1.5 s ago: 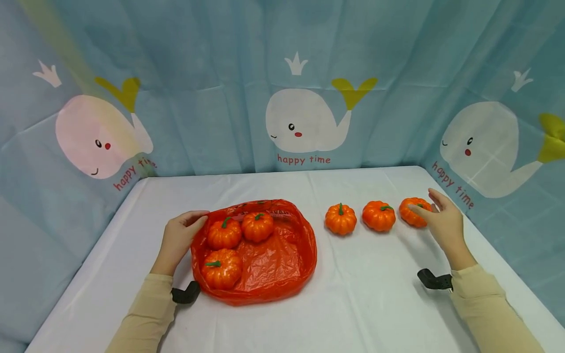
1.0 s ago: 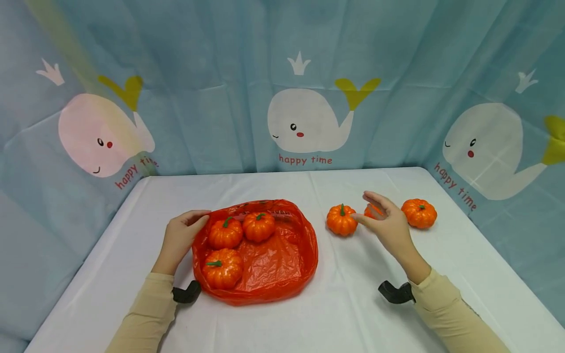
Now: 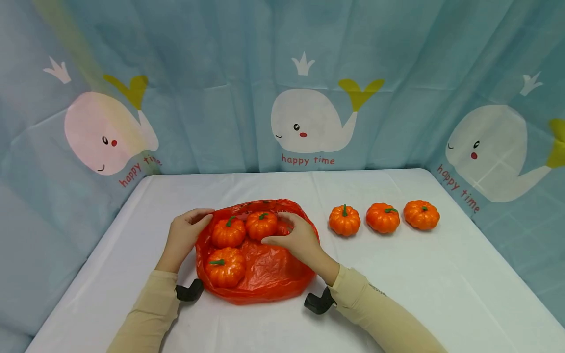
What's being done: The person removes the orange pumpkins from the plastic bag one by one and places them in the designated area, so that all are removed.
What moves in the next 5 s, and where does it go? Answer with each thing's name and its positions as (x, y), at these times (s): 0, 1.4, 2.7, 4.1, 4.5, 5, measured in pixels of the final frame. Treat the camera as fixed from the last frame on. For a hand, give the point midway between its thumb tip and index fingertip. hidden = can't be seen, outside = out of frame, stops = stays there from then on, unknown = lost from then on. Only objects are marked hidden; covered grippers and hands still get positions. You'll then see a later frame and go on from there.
small orange pumpkin: (261, 227) (265, 226) (342, 240) (360, 260) stops
right hand: (264, 226) (262, 225) (345, 241) (362, 262) (362, 262) (361, 250)

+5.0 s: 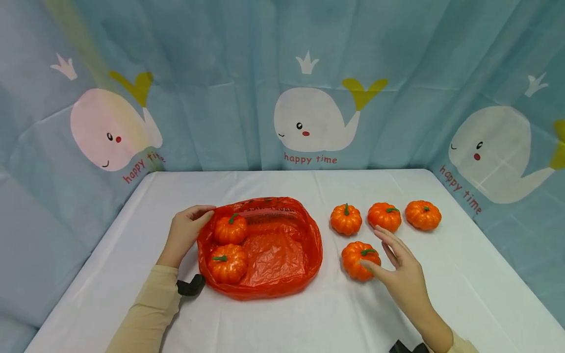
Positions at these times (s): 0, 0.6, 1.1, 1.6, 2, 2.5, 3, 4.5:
small orange pumpkin: (228, 263) (228, 263) (228, 263) (228, 263) (228, 263) (229, 262) (236, 258) (345, 225)
right hand: (362, 249) (299, 245) (259, 251) (236, 258) (229, 260) (224, 259) (232, 255) (352, 224)

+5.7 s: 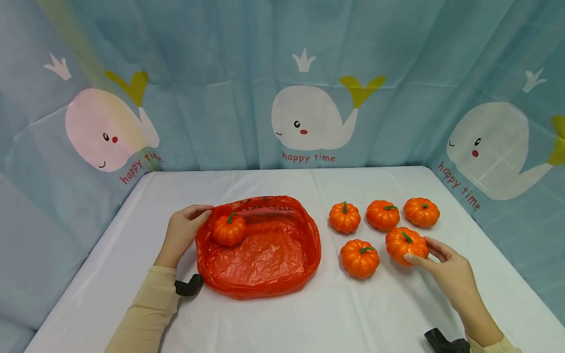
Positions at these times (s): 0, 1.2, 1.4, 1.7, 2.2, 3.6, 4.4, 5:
right hand: (416, 246) (414, 251) (415, 250) (412, 235) (335, 227) (237, 223) (225, 224) (233, 225)

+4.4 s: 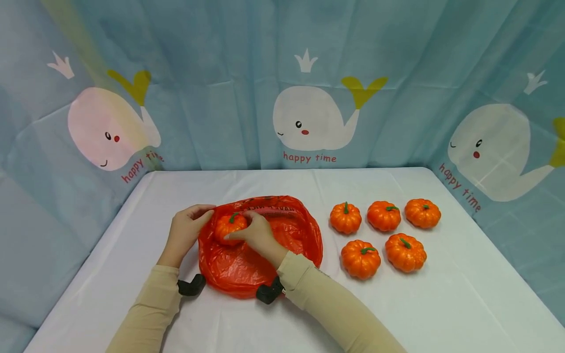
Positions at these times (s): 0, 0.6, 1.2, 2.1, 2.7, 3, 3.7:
small orange pumpkin: (231, 228) (235, 229) (262, 226) (319, 215) (386, 219) (410, 222) (443, 234)
right hand: (227, 223) (234, 225) (262, 223) (325, 213) (396, 217) (421, 221) (455, 233)

